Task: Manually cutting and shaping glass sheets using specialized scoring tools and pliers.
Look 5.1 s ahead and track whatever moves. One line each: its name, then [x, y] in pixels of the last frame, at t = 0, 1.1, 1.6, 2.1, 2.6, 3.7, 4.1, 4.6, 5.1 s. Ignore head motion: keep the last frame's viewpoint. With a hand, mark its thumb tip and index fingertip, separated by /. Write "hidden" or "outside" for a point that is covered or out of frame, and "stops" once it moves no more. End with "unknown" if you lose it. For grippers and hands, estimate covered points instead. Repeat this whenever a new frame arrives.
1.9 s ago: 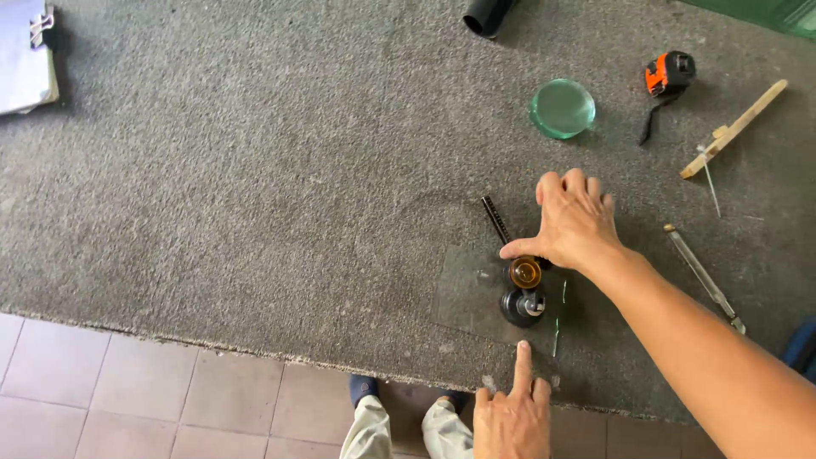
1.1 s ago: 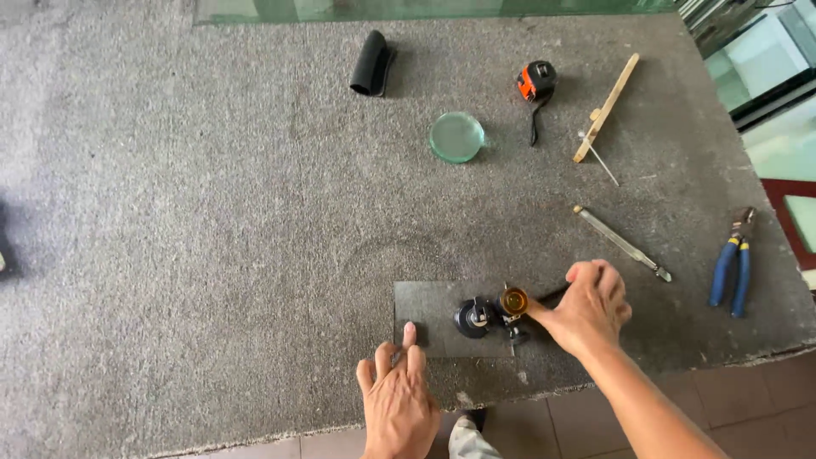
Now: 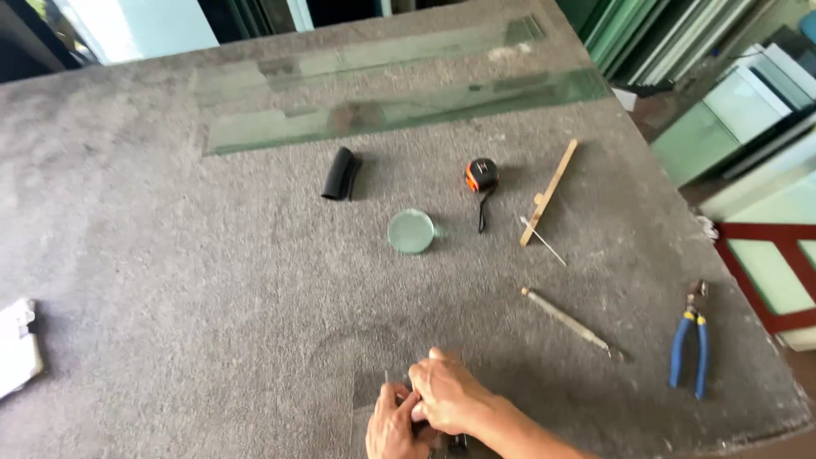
black circle glass cutter with amber knob: [427, 421] [373, 302] [348, 314] stops
pen-style glass cutter with brass end: [574, 324] [580, 360] outside outside outside outside outside outside outside
left hand: [434, 429]/[425, 388] [375, 328]/[367, 311] [333, 345]/[301, 308] [310, 361]/[270, 336] stops
right hand: [416, 413]/[424, 391] [587, 382]/[585, 387] outside outside outside outside [418, 457]/[424, 458] [406, 444]/[414, 454] outside

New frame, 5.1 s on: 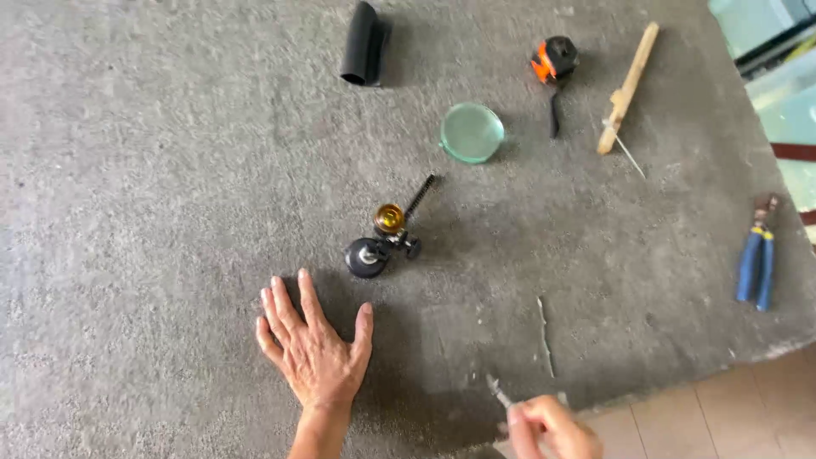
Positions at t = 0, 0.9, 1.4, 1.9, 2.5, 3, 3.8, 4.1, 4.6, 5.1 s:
pen-style glass cutter with brass end: [527, 425] [520, 365] [648, 419] [570, 433] [588, 431] [673, 420] [635, 419] [649, 407] [681, 358] [700, 303]
small clear glass sheet: [487, 343] [487, 343] [487, 343] [503, 346] [536, 333] [551, 332] [588, 322] [597, 319] [584, 305] [586, 329]
left hand: [367, 305]/[297, 272] [364, 304]/[292, 267] [462, 382]/[426, 368] [484, 378]/[425, 366] [525, 372]/[467, 367] [540, 357]/[484, 347] [559, 335]/[567, 338] [568, 334]/[575, 337] [552, 326]/[561, 329] [549, 327]/[561, 334]
right hand: [511, 403]/[522, 415] [489, 335]/[506, 352] [608, 417]/[607, 409] [584, 453]/[582, 441] [613, 444]/[612, 440] [776, 393]/[669, 391] [670, 429]/[661, 426] [672, 402]/[663, 414] [684, 362]/[661, 371] [745, 291]/[681, 297]

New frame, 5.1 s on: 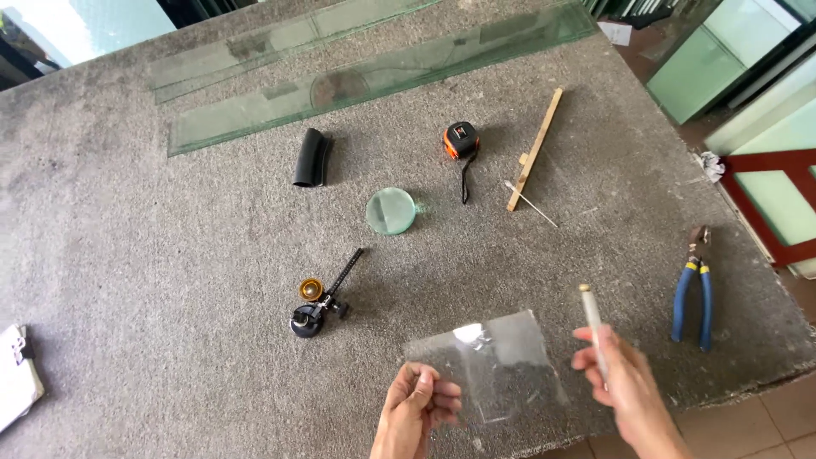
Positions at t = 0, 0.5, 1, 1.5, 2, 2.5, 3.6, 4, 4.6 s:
pen-style glass cutter with brass end: [598, 342] [517, 364] [549, 331] [594, 309] [576, 332] stops
blue-handled pliers: [695, 283] [695, 283] [695, 283] [695, 283] [695, 283] outside outside outside outside
small clear glass sheet: [487, 372] [476, 382] [501, 364] [500, 366] [497, 373] [498, 424] [488, 430] [499, 431] [478, 441]
clear glass offcut: hidden hidden [385, 354] [373, 370] stops
left hand: [424, 371]/[435, 377] [407, 357]/[421, 372] [372, 352]/[389, 359] [478, 360]/[453, 341] [492, 360]/[477, 325] [488, 408]/[467, 372] [489, 435]/[463, 377] [486, 438]/[465, 407] [476, 450]/[488, 370]
right hand: [610, 328]/[568, 336] [524, 362]/[511, 363] [548, 343]/[537, 339] [589, 317]/[595, 300] [644, 310]/[703, 295] outside outside outside outside

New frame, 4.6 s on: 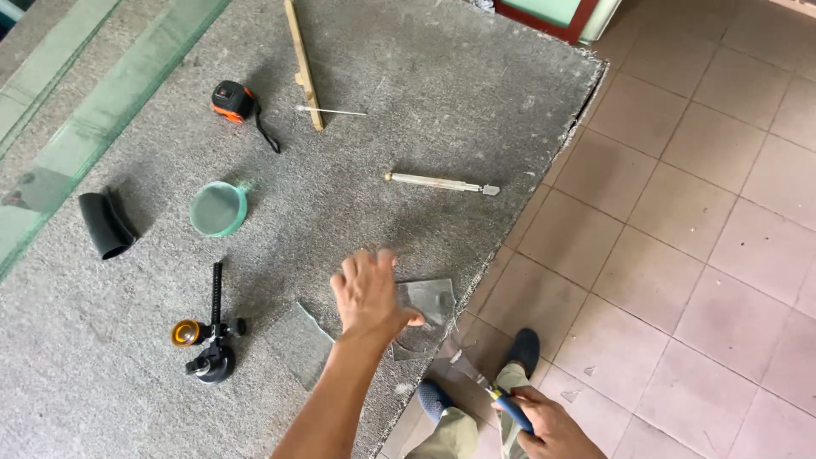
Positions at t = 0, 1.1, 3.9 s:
blue-handled pliers: [495, 394] [541, 369] hidden
small clear glass sheet: [425, 319] [440, 295] hidden
left hand: [422, 324]/[389, 259] [441, 316]/[417, 272] outside
right hand: [528, 429]/[499, 400] [575, 397]/[562, 391] outside

